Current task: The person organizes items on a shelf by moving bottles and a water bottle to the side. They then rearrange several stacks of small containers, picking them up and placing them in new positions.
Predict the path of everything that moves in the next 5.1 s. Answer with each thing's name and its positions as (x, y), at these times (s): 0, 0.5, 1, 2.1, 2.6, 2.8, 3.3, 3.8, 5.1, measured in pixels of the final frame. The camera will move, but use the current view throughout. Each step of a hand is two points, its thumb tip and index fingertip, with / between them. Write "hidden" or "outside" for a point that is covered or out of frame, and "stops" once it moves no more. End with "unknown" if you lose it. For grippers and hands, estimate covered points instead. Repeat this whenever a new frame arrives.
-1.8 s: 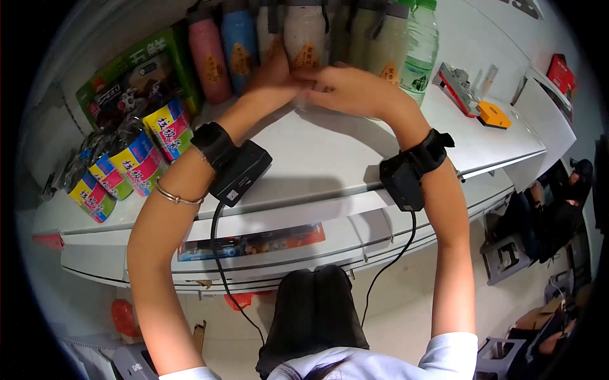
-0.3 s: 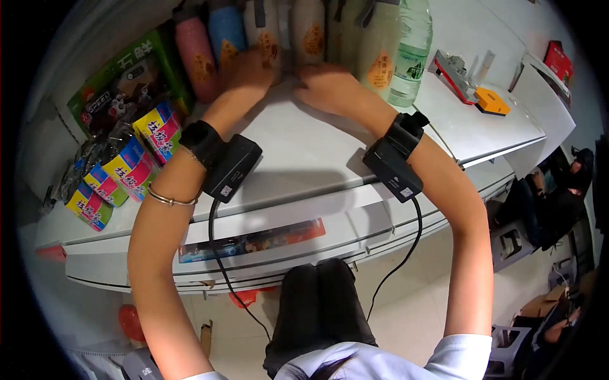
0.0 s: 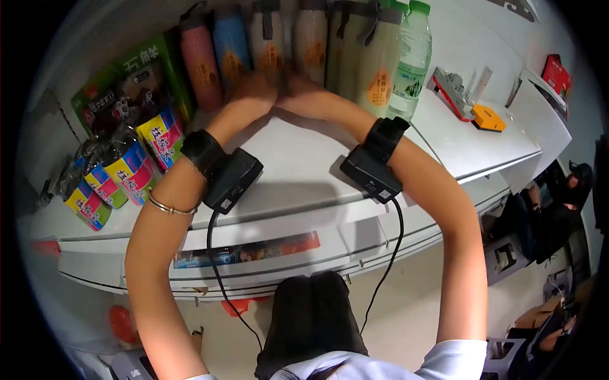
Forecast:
beige bottle with grey lid: (311, 43) (310, 36) (296, 49) (296, 49) (296, 49) (296, 49) (296, 49) (296, 49) hidden
beige bottle with grey strap: (267, 46) (280, 43) (283, 50) (316, 44) (321, 50) stops
blue bottle: (232, 47) (232, 47) (232, 47) (232, 47) (232, 47) (225, 44) (254, 47) (278, 51) (259, 32)
pink bottle: (201, 63) (201, 63) (201, 63) (201, 63) (201, 63) (201, 63) (201, 63) (201, 63) (268, 52)
left hand: (271, 86)/(265, 83) (281, 82)/(261, 77) (274, 82)/(260, 77) (300, 88)/(295, 65) (247, 61)/(216, 41) (252, 64)/(216, 44) (267, 82)/(248, 71) (281, 88)/(281, 66) (290, 60)/(251, 47)
right hand: (266, 104)/(271, 71) (276, 97)/(285, 77) (286, 98)/(303, 89) (310, 92)/(327, 101) (285, 120)/(277, 101) (291, 116)/(290, 105) (291, 118)/(289, 110) (293, 121)/(286, 112) (296, 127)/(286, 108)

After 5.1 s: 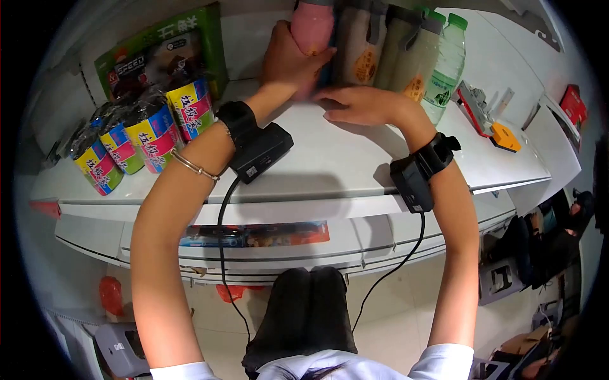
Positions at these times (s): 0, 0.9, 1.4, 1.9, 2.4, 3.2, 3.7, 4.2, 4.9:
pink bottle: (310, 40) (325, 43) (322, 39) (317, 43) stops
garbage bag roll with colorful label: (191, 107) (191, 107) (191, 107) (192, 101) (237, 75) (257, 78) (257, 76) (261, 77) (261, 79)
left hand: (331, 51)/(293, 33) (333, 49)/(303, 36) (321, 28)/(297, 26) (290, 34)/(275, 26) (291, 26)/(279, 22) (256, 55)/(260, 49) (255, 48)/(258, 43) (266, 49)/(271, 42) (261, 68)/(276, 58)
right hand: (329, 116)/(319, 97) (330, 106)/(323, 95) (306, 109)/(299, 103) (191, 109)/(184, 81) (246, 86)/(251, 54) (279, 60)/(284, 66) (273, 56)/(271, 45) (273, 63)/(273, 50) (282, 53)/(281, 41)

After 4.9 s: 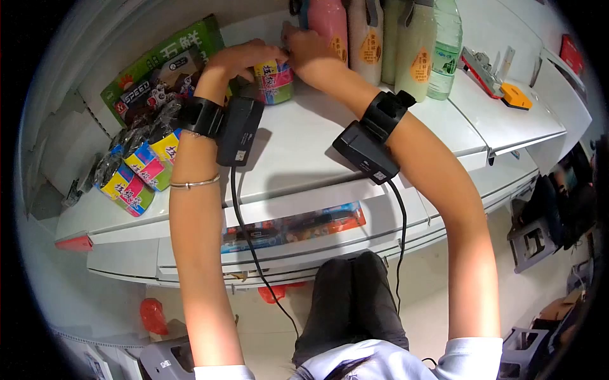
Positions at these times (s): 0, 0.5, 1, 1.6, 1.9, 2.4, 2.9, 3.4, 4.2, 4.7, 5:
garbage bag roll with colorful label: (273, 79) (285, 63) (291, 66) (291, 65) (291, 65) (291, 65) (291, 65) (288, 66) (282, 67) (286, 59) (287, 56)
garbage bag roll with colorful label: (168, 141) (168, 141) (168, 141) (187, 87) (269, 27) (262, 36) (275, 22) (277, 21) (278, 22) stops
left hand: (271, 68)/(282, 56) (285, 64)/(265, 43) (301, 54)/(284, 31) (296, 64)/(280, 41) (266, 50)/(267, 47) (250, 40)/(265, 44) (270, 42)/(267, 28) (291, 48)/(276, 35) (275, 37)/(265, 32) (283, 38)/(268, 35) (292, 47)/(273, 36)
right hand: (289, 50)/(285, 39) (307, 6)/outside (248, 40)/(244, 28) (184, 86)/(209, 50) (260, 18)/outside (259, 29)/outside (283, 15)/outside (284, 45)/(272, 13) (291, 58)/(282, 34) (291, 78)/(298, 77) (288, 85)/(294, 76)

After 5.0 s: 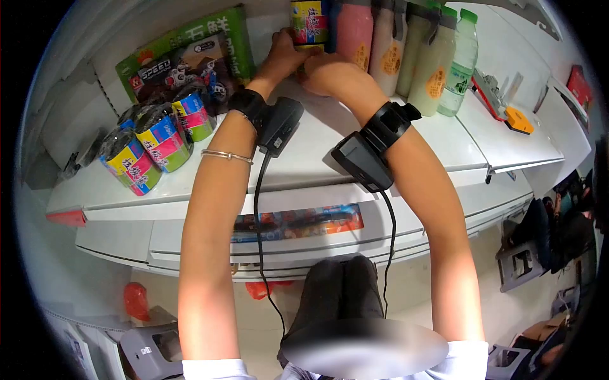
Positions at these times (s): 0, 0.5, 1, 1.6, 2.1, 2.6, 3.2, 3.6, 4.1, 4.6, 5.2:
garbage bag roll with colorful label: (192, 114) (192, 114) (192, 114) (192, 114) (201, 106) (240, 77) (287, 86) (308, 8) outside outside outside
left hand: (315, 48)/(297, 34) (324, 45)/(291, 32) (317, 45)/(289, 27) (289, 5)/(279, 2) (312, 20)/(302, 5) outside outside outside outside (312, 0)/outside (249, 21)/(227, 5)
right hand: (310, 83)/(316, 76) (295, 96)/(305, 79) (292, 95)/(302, 83) (230, 100)/(215, 68) (212, 109)/(215, 80) (254, 91)/(252, 64) (289, 85)/(281, 48) (306, 2)/outside outside outside (295, 18)/(293, 30)

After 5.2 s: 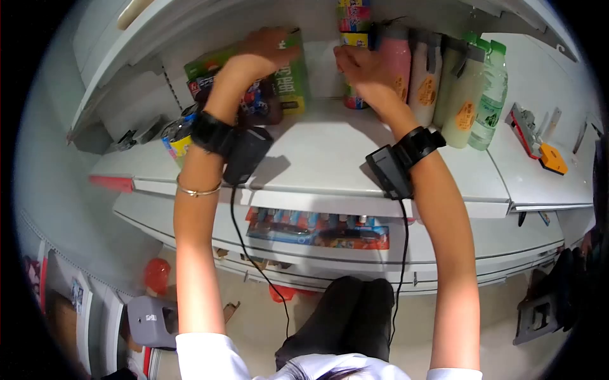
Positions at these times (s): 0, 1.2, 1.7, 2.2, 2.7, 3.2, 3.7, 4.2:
garbage bag roll with colorful label: hidden (220, 123) (220, 123) (220, 123) (223, 125) (312, 112) (349, 105) (347, 103)
left hand: (301, 50)/(283, 32) (345, 74)/(318, 61) (325, 86)/(317, 72) (307, 57)/(299, 51) (233, 118)/(221, 99) (319, 103)/(297, 83) (362, 95)/(351, 78) (359, 98)/(347, 75)
right hand: (338, 51)/(338, 60) (347, 84)/(350, 86) (335, 116)/(337, 93) (334, 124)/(335, 102) (333, 129)/(335, 110) (339, 103)/(336, 99) (354, 70)/(354, 71) (355, 73)/(357, 73)

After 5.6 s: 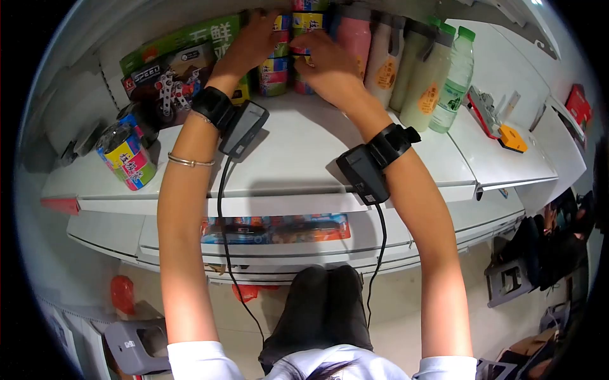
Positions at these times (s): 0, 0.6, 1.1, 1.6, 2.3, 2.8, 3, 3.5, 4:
garbage bag roll with colorful label: (273, 76) (281, 70) (281, 72) (287, 72) (282, 76) stops
left hand: (277, 33)/(276, 8) (279, 67)/(257, 41) (272, 53)/(264, 53) (272, 49)/(268, 49) (279, 44)/(272, 35) (282, 40)/(276, 51) (274, 40)/(271, 50) (267, 37)/(261, 30) (262, 35)/(251, 17)
right hand: (300, 59)/(297, 44) (279, 88)/(278, 67) (278, 101)/(278, 72) (281, 103)/(283, 77) (287, 103)/(280, 69) (281, 110)/(287, 80) (282, 105)/(290, 78) (282, 99)/(295, 60) (283, 96)/(290, 55)

